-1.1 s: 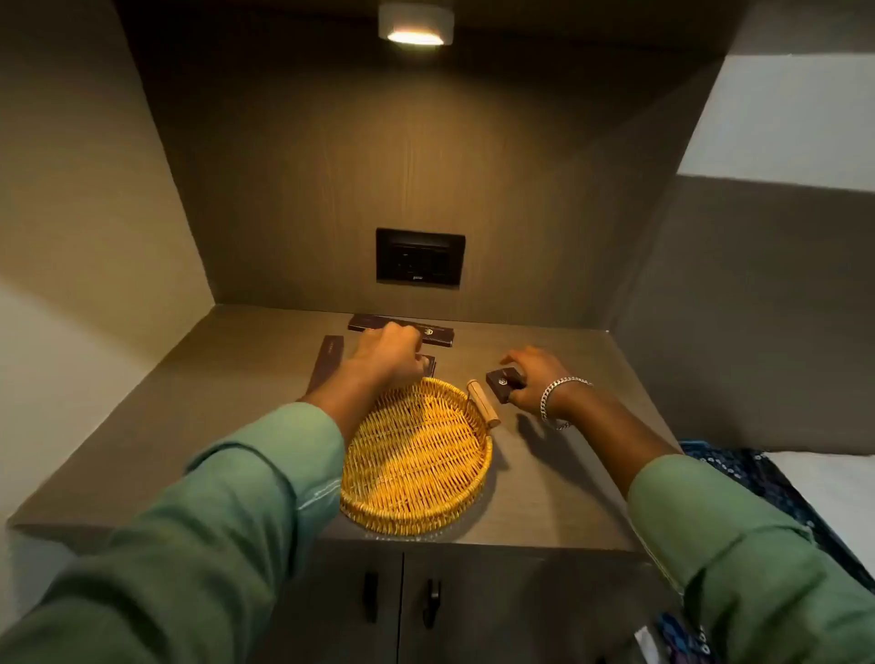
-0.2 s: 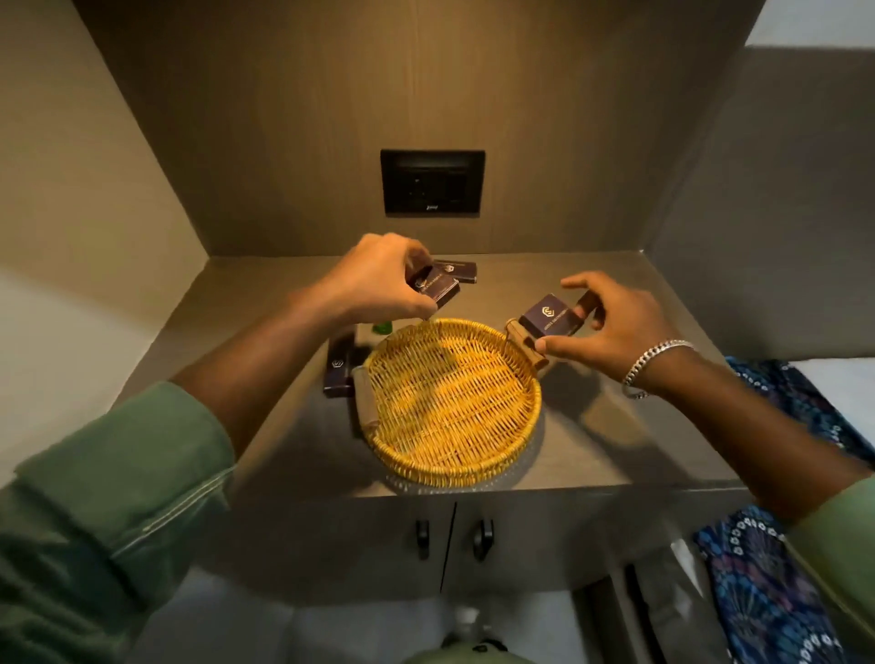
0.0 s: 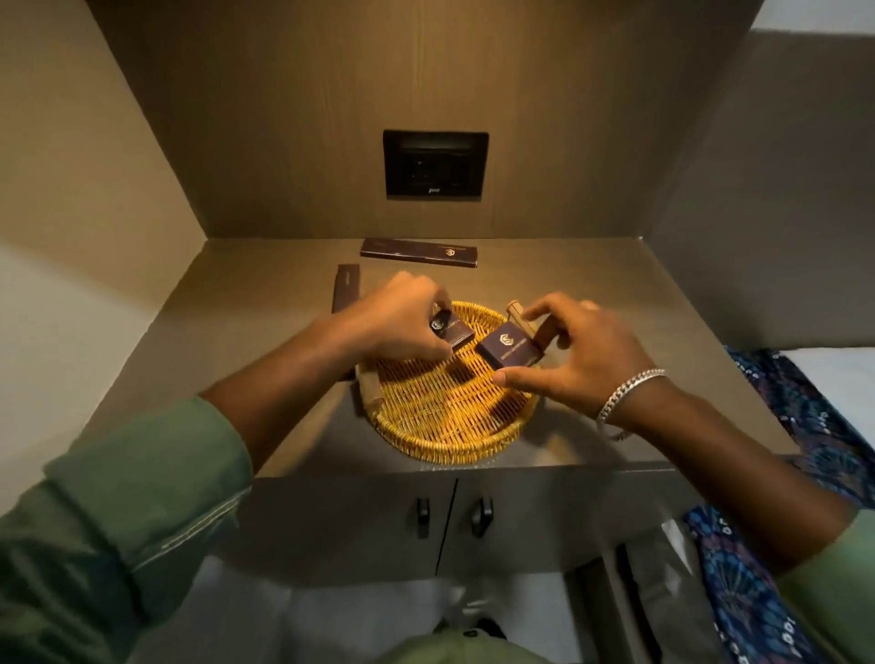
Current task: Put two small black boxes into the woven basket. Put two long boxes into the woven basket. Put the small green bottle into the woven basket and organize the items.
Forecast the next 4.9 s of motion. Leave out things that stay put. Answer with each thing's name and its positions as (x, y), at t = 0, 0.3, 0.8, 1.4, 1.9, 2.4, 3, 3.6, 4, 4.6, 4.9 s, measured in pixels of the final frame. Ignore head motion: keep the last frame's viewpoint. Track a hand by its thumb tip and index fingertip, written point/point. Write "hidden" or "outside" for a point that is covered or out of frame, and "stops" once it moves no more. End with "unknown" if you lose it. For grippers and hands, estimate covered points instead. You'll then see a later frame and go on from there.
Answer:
small dark square box: (450, 329) (454, 369) (459, 379) (451, 382) stops
small dark square box: (509, 348) (473, 409) (472, 411) (479, 417) stops
long dark brown box: (344, 298) (344, 298) (344, 298) (338, 314) (325, 289) (336, 249) (398, 345) (403, 365) (397, 370) stops
long flat dark brown box: (418, 252) (418, 252) (418, 252) (414, 247) (410, 250) (436, 231) (467, 328) (470, 334) (473, 338) (476, 344) (476, 344)
small green bottle with black cap: (384, 299) (384, 299) (384, 299) (384, 299) (384, 299) (384, 299) (384, 299) (384, 299) (384, 299) (385, 291) (418, 282)
left hand: (454, 353)/(455, 305) (455, 386)/(463, 347) (455, 389)/(473, 357) (346, 301)/(329, 301) (356, 278)/(327, 267) (352, 235)/(300, 161) (419, 323)/(388, 249) (410, 326)/(380, 295) (399, 328)/(365, 294) (385, 395)/(379, 383) (384, 399)/(378, 384)
right hand: (491, 388)/(516, 333) (454, 426)/(483, 401) (469, 417)/(489, 405) (454, 257)/(458, 246) (432, 268)/(425, 251) (435, 250)/(434, 210) (471, 359)/(471, 322) (464, 371)/(471, 328) (450, 343)/(467, 308) (385, 296)/(370, 285) (419, 291)/(405, 276)

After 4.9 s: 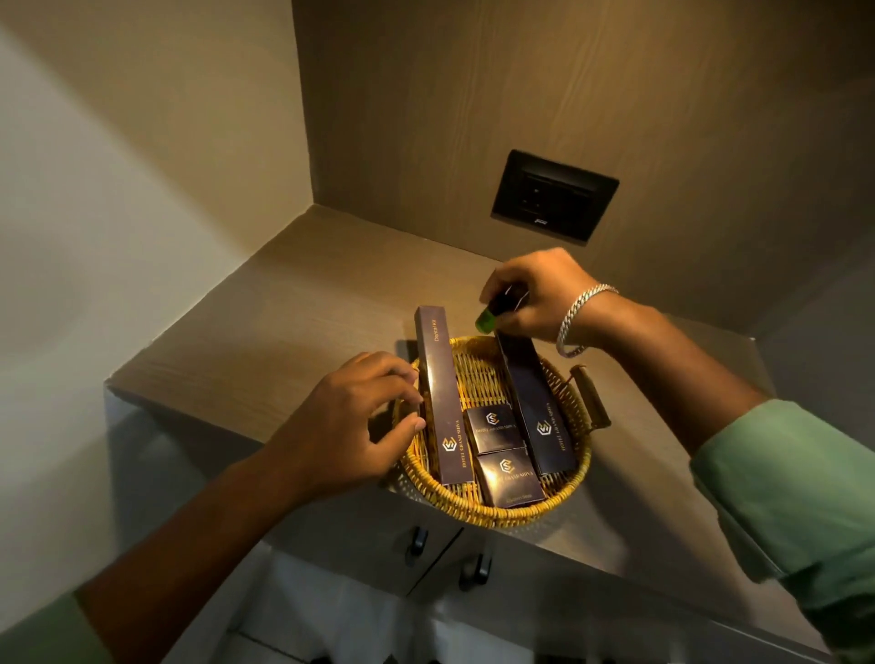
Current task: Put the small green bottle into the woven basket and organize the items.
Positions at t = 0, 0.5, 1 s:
small green bottle with black cap: (495, 314) (485, 373) (486, 380)
left hand: (421, 423)/(420, 404) (417, 429)/(415, 407) (406, 396)/(398, 387)
right hand: (492, 323)/(484, 303) (487, 381)/(465, 358) (583, 391)/(589, 390)

